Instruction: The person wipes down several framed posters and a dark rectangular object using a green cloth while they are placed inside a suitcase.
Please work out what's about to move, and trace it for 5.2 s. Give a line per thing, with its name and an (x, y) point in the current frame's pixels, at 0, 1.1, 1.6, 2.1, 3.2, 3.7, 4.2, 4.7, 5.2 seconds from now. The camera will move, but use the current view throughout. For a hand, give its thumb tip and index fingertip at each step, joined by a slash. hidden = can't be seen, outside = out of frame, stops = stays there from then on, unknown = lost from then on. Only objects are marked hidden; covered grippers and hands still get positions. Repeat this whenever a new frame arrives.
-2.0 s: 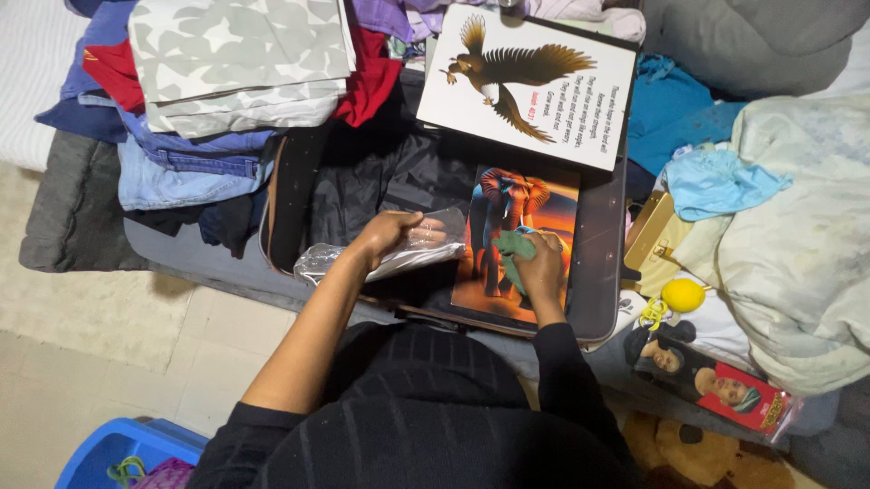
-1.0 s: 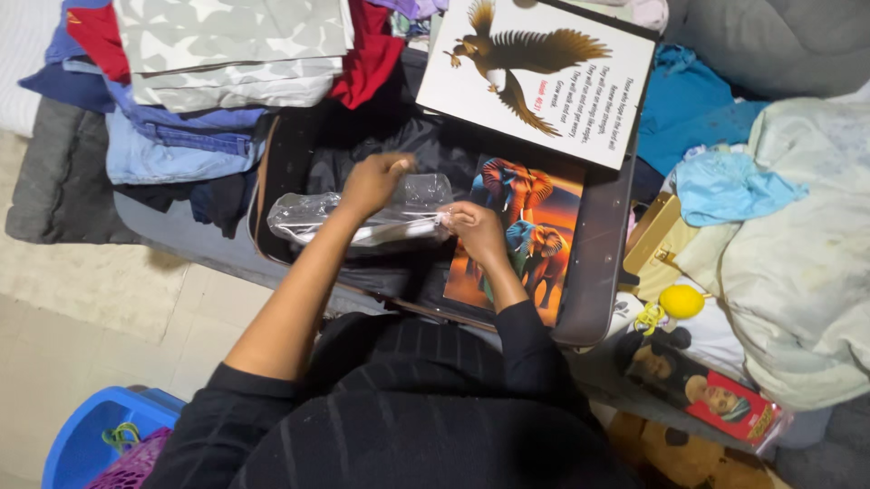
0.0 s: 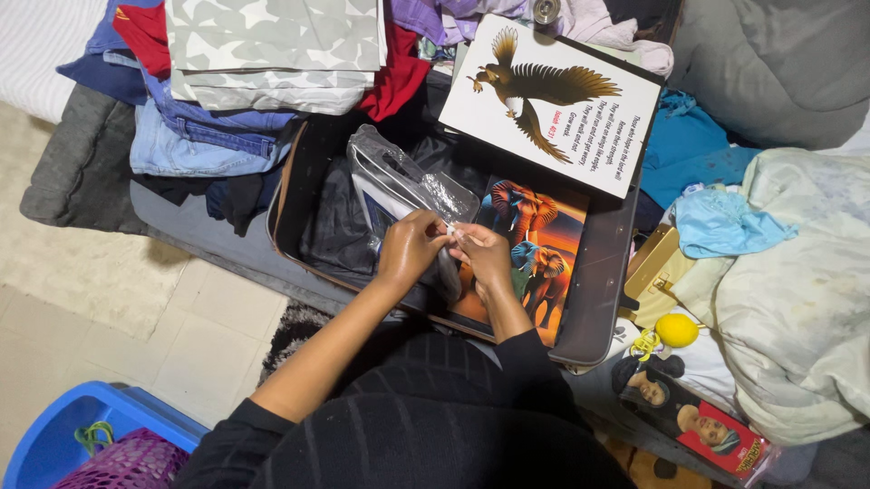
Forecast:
clear plastic packet with blue and white printed insert: (405, 201) (425, 229) (411, 225) (409, 238) (426, 186) (412, 222) (412, 230) (431, 235) (430, 215)
left hand: (450, 237)/(437, 230) (412, 217)/(410, 216) (411, 219)/(409, 217) (364, 180)/(358, 181) (382, 215)/(381, 220) (374, 223)/(358, 208) (376, 272)/(351, 248) (377, 286)/(366, 287) (364, 265)/(359, 270)
right hand: (457, 232)/(452, 227) (476, 236)/(477, 223) (432, 222)/(435, 217) (466, 258)/(455, 252) (494, 216)/(489, 199) (471, 264)/(473, 254) (433, 281)/(438, 281) (462, 280)/(457, 285) (466, 277)/(474, 274)

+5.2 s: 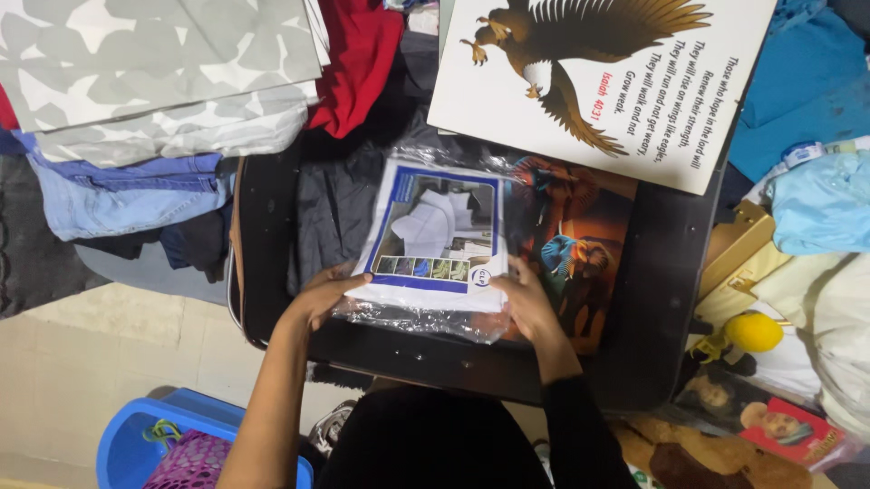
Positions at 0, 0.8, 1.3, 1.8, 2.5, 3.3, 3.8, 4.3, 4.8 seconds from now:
clear plastic packet with blue and white printed insert: (435, 242) (377, 241) (354, 197) (362, 194) (384, 237) stops
left hand: (364, 280)/(360, 276) (332, 283)/(321, 244) (344, 267)/(341, 216) (346, 274)/(352, 222) (412, 324)/(411, 301) (525, 397)/(533, 371) (509, 388)/(580, 354) (513, 387)/(566, 336) (519, 335)/(562, 277)
right hand: (493, 281)/(502, 263) (450, 276)/(458, 243) (410, 266)/(427, 225) (420, 258)/(407, 217) (500, 314)/(495, 295) (593, 352)/(581, 330) (617, 357)/(609, 333) (677, 279)/(666, 252) (659, 174)/(653, 152)

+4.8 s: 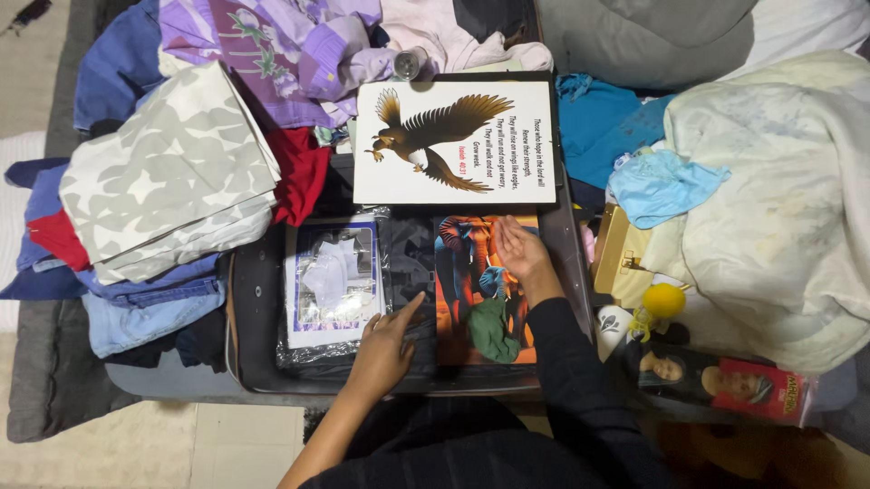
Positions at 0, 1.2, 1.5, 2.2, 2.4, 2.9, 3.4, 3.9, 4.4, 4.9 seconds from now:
green cloth: (492, 330) (492, 330) (492, 330) (492, 330) (492, 330) (485, 327) (485, 317) (467, 298) (339, 422) (398, 330)
white eagle poster with black back: (455, 143) (454, 139) (465, 162) (434, 249) (413, 260) (316, 310) (313, 350) (319, 388) (334, 387) (327, 393)
left hand: (410, 344)/(419, 293) (413, 349)/(428, 330) (399, 348)/(414, 328) (365, 330)/(347, 281) (351, 329)/(336, 290) (280, 388)/(244, 353) (282, 433)/(242, 403) (280, 463)/(251, 429) (301, 468)/(281, 434) (302, 466)/(282, 435)
right hand: (511, 228)/(507, 217) (492, 176)/(487, 178) (508, 206)/(501, 199) (520, 283)/(512, 265) (504, 277)/(494, 259) (477, 320)/(467, 300) (481, 325)/(475, 305) (474, 345)/(465, 319) (325, 476)/(302, 446) (384, 362)/(380, 331)

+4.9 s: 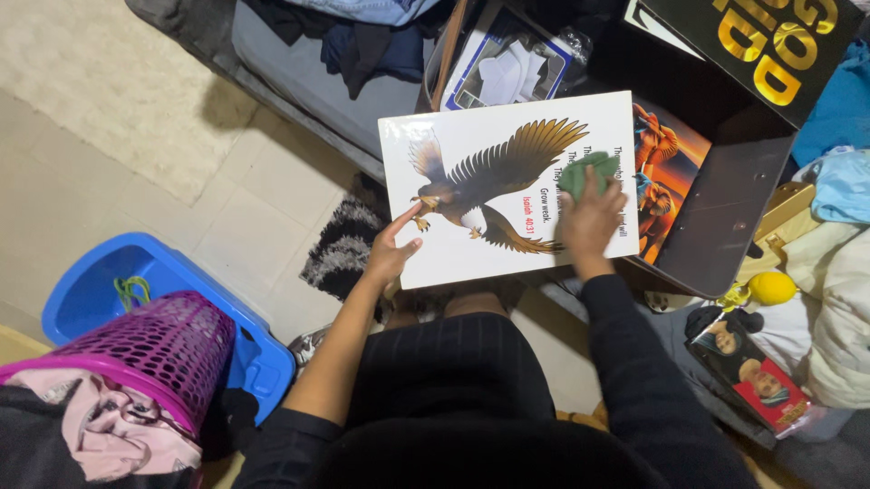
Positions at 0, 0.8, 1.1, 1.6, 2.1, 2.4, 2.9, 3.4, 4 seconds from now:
green cloth: (587, 179) (480, 217) (479, 160) (474, 180) (446, 160) (435, 182) (466, 137) (541, 106) (513, 129)
left hand: (422, 244)/(420, 206) (425, 241)/(423, 207) (425, 246)/(423, 213) (424, 244)/(421, 211) (426, 246)/(414, 207) (420, 250)/(406, 215) (413, 247)/(400, 210) (416, 245)/(401, 206) (422, 250)/(408, 211)
right hand: (561, 200)/(585, 167) (467, 226)/(438, 206) (458, 172)/(439, 154) (455, 197)/(436, 183) (457, 172)/(428, 169) (419, 209)/(389, 206) (436, 155)/(430, 123) (538, 124)/(531, 94) (517, 137)/(514, 132)

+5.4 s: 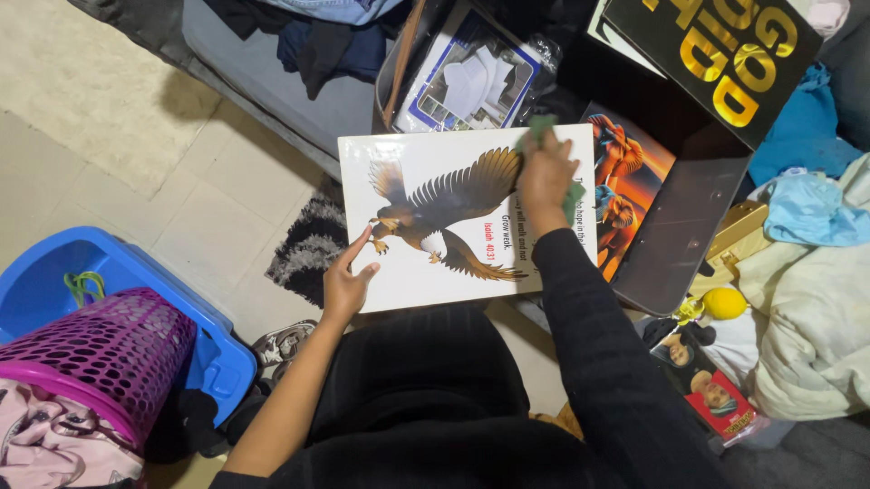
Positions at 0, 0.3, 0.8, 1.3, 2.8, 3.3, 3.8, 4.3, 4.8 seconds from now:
green cloth: (548, 156) (565, 166) (440, 234) (487, 234) (389, 293) (415, 235) (427, 266) (399, 209) (503, 222)
white eagle poster with black back: (469, 217) (472, 221) (471, 213) (476, 214) (489, 223) (487, 223) stops
left hand: (379, 268)/(368, 228) (379, 268)/(370, 227) (381, 266)/(371, 227) (384, 264)/(374, 223) (359, 221)/(389, 221) (354, 219)/(383, 222) (347, 221)/(381, 217) (373, 251)/(368, 206) (376, 268)/(367, 215)
right hand: (540, 158)/(529, 137) (544, 176)/(552, 135) (422, 263)/(400, 237) (516, 209)/(508, 189) (406, 311)/(384, 305) (409, 262)/(393, 248) (434, 286)/(417, 266) (406, 227)/(387, 200) (501, 250)/(497, 217)

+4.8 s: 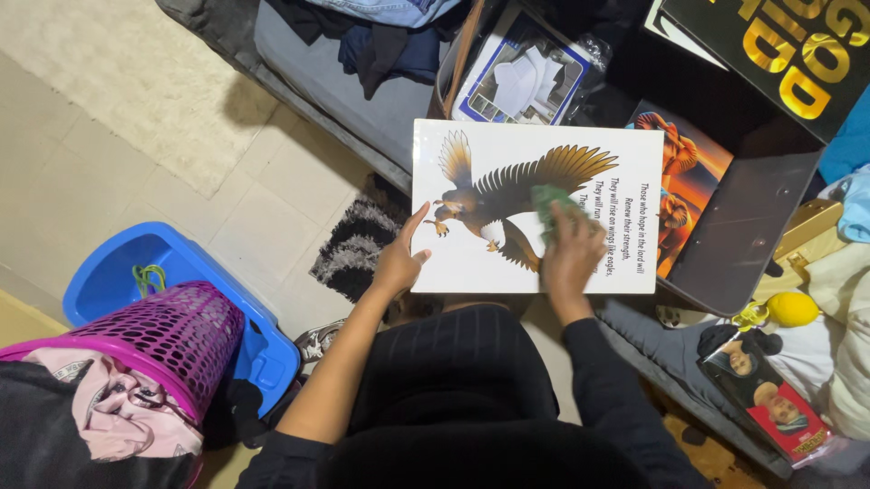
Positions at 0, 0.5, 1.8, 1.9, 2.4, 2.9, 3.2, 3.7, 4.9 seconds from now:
green cloth: (557, 211) (468, 161) (591, 261) (512, 254) (612, 245) (651, 267) (783, 299) outside (651, 210)
white eagle poster with black back: (537, 208) (531, 210) (520, 222) (522, 222) (524, 214) (524, 222) (601, 224) (710, 313) (549, 225)
left hand: (430, 255)/(423, 203) (423, 257)/(417, 208) (412, 265)/(412, 211) (414, 265)/(413, 210) (415, 263)/(416, 208) (409, 255)/(411, 203) (412, 235)/(425, 194) (433, 236)/(443, 249) (458, 257)/(459, 217)
right hand: (555, 239)/(552, 205) (466, 195)/(459, 163) (578, 270)/(599, 250) (507, 269)/(507, 250) (601, 263)/(617, 237) (639, 257)/(653, 235) (777, 282)/(781, 238) outside (651, 191)/(675, 170)

